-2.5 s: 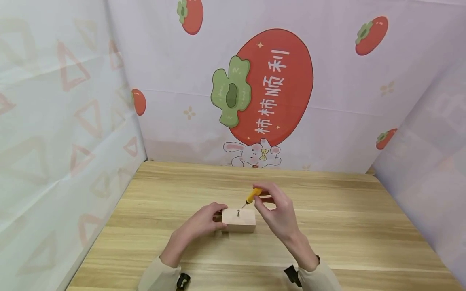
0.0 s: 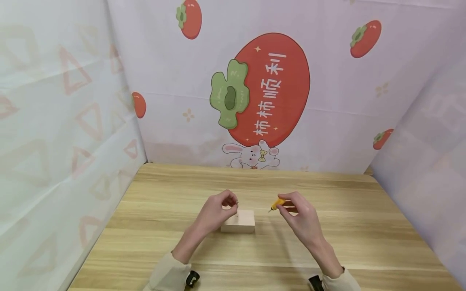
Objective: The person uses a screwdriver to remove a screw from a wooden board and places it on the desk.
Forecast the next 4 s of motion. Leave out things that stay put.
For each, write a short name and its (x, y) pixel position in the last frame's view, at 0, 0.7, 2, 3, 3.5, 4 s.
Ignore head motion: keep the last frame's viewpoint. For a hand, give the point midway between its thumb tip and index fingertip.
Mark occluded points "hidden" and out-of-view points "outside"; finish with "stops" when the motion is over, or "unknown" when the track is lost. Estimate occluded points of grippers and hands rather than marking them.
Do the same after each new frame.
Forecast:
yellow-handled screwdriver: (277, 205) (276, 207) (276, 222) (274, 228) stops
small metal screw: (237, 210) (226, 210) (220, 217) hidden hidden (222, 249)
left hand: (237, 207) (228, 210) (220, 220) (221, 243) (225, 246) (224, 246)
right hand: (279, 205) (279, 210) (274, 232) (275, 246) stops

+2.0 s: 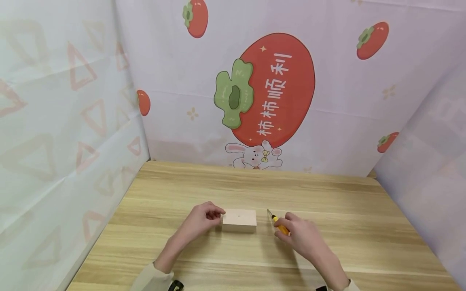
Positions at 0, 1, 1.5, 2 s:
small metal screw: (222, 217) hidden hidden (223, 248)
left hand: (222, 220) (222, 242) (226, 245) (225, 246)
right hand: (276, 233) (277, 246) stops

